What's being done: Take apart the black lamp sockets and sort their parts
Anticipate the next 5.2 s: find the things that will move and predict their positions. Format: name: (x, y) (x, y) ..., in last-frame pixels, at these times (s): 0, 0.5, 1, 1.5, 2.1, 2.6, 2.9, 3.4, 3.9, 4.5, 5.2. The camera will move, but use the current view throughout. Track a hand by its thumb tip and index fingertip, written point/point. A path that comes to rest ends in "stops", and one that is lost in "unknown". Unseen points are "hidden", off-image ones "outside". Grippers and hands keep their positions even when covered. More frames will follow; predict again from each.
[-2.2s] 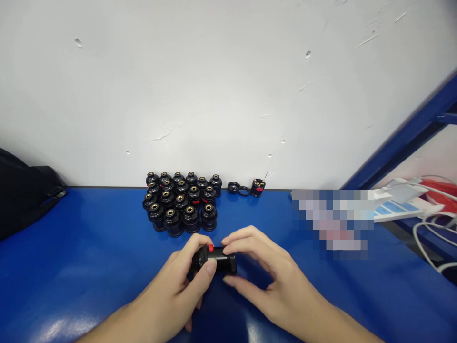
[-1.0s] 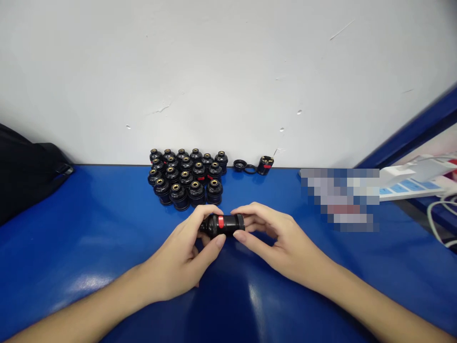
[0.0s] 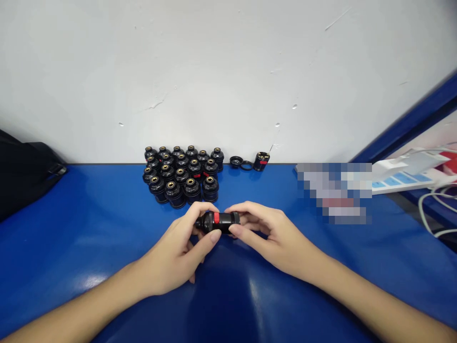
black threaded ring: (236, 222) (234, 219) (234, 220) (234, 220) (239, 224) (239, 224) (240, 223) (262, 182) (247, 164) stops
left hand: (221, 230)/(219, 217) (220, 227)/(216, 217) (220, 230)/(217, 214) (219, 228)/(215, 217) (220, 233)/(219, 215) (216, 225)/(214, 216) (212, 216)/(212, 218) (212, 213)/(210, 218) (211, 213)/(210, 219) (211, 214)/(210, 218) (218, 227)/(217, 217)
right hand: (229, 228)/(224, 219) (231, 224)/(226, 215) (230, 222)/(223, 214) (229, 231)/(224, 209) (225, 238)/(226, 209) (228, 236)/(224, 219) (236, 231)/(227, 222) (255, 188)/(253, 182) (250, 168)/(248, 171) (249, 167)/(250, 171) (223, 214)/(226, 240)

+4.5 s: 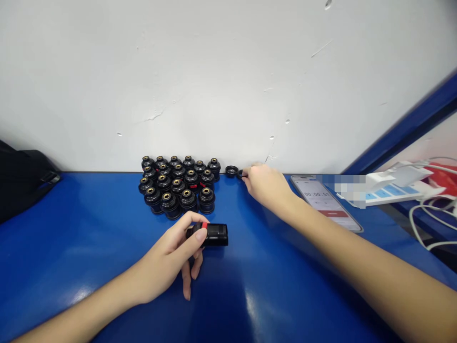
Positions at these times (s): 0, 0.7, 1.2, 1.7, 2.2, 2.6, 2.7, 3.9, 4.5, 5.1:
black socket body with red switch: (216, 234) (221, 239) (225, 241) (226, 241) (238, 226) (240, 223) (239, 222) (252, 194) (257, 183) (259, 181)
black socket cap: (195, 232) (202, 236) (203, 238) (205, 240) (207, 238) (210, 238) (211, 241) (213, 238) stops
left hand: (207, 227)/(206, 230) (215, 242)/(213, 230) (215, 243)/(212, 229) (219, 244)/(214, 231) (219, 248)/(209, 224) (218, 251)/(214, 224) (219, 254)/(216, 228) (217, 250)/(217, 225) (216, 251)/(219, 227) (216, 253)/(219, 223)
right hand: (245, 178)/(246, 181) (219, 227)/(223, 254) (226, 255)/(223, 232) (238, 249)/(232, 260) (234, 237)/(258, 248) (239, 231)/(246, 212) (239, 231)/(236, 209) (254, 216)/(246, 206) (254, 210)/(253, 193) (240, 239)/(225, 225)

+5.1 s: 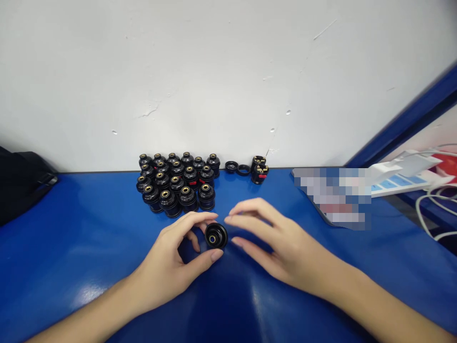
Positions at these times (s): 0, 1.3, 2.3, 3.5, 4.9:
black socket cap: (216, 236) (230, 162) stops
black socket body with red switch: (206, 199) (206, 199) (229, 239) (224, 251) (223, 247)
black socket cap: (206, 191) (206, 191) (231, 231) (206, 253) (205, 249)
black threaded ring: (206, 206) (206, 206) (229, 246) (238, 250) (237, 246)
left hand: (216, 249)/(219, 219) (203, 233)/(214, 225) (200, 228)/(209, 221) (228, 261)/(220, 263) (223, 260)/(223, 252)
right hand: (240, 234)/(225, 221) (231, 165)/(230, 169) (231, 247)/(223, 231) (235, 253)/(223, 226) (237, 271)/(223, 222)

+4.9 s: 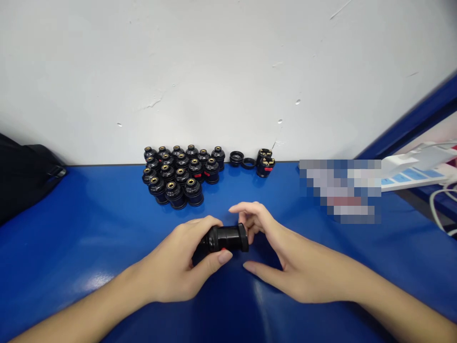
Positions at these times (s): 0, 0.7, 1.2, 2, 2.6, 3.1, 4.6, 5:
left hand: (229, 251)/(229, 243) (229, 255)/(228, 248) (230, 257)/(230, 245) (230, 255)/(227, 247) (230, 250)/(225, 249) stops
right hand: (243, 261)/(229, 213) (244, 248)/(231, 226) (236, 266)/(229, 220) (236, 232)/(239, 243) (235, 238)/(233, 236) (232, 246)/(227, 232) (239, 255)/(233, 231) (239, 254)/(237, 235)

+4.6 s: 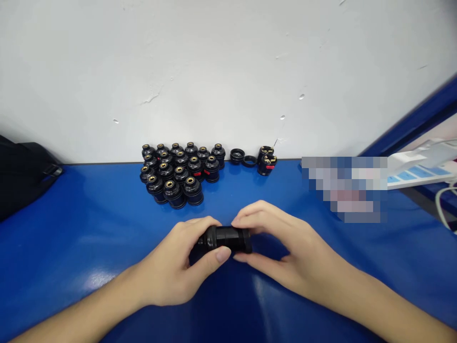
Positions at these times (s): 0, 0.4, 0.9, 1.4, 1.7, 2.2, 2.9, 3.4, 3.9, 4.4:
black threaded ring: (247, 240) (248, 240) (246, 235) (247, 238) (247, 239) (254, 215) (257, 168) (250, 157) stops
right hand: (240, 256)/(234, 232) (240, 256)/(238, 236) (235, 245)/(232, 236) (235, 250)/(219, 222) (240, 247)/(219, 215) (249, 222)/(257, 208) (250, 172)/(253, 172) (249, 161)/(252, 161) (248, 160)/(251, 160) (231, 230)/(236, 243)

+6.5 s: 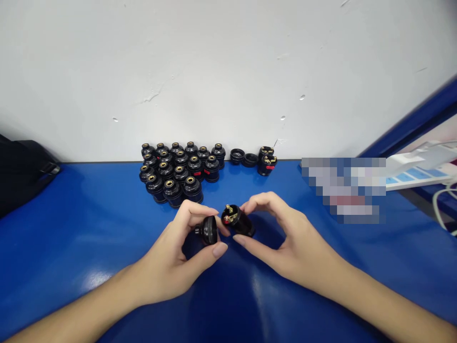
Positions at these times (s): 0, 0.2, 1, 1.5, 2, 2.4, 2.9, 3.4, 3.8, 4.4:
black socket body with red switch: (237, 220) (240, 217) (258, 191) (267, 177) (270, 178) (270, 178) (270, 178) (270, 178) hidden hidden
black socket cap: (208, 231) (209, 228) (217, 229) (218, 227) (220, 229) (228, 218) (238, 149) stops
whole black lamp socket: (218, 154) (218, 154) (218, 154) (218, 154) (218, 154) (218, 154) (218, 154) (218, 154) (217, 157) (237, 197)
left hand: (221, 245)/(218, 220) (221, 244)/(220, 217) (226, 243)/(225, 218) (225, 240)/(223, 217) (227, 241)/(222, 206) (224, 240)/(223, 207) (218, 235)/(223, 213) (217, 232)/(223, 213) (214, 227)/(221, 211) (211, 224)/(218, 210)
right hand: (239, 232)/(244, 217) (246, 227)/(238, 196) (268, 195)/(253, 184) (272, 191)/(265, 169) (247, 236)/(224, 230) (249, 230)/(229, 232) (246, 149)/(243, 156) (239, 153)/(236, 153) (229, 156)/(213, 152) (233, 196)/(233, 190)

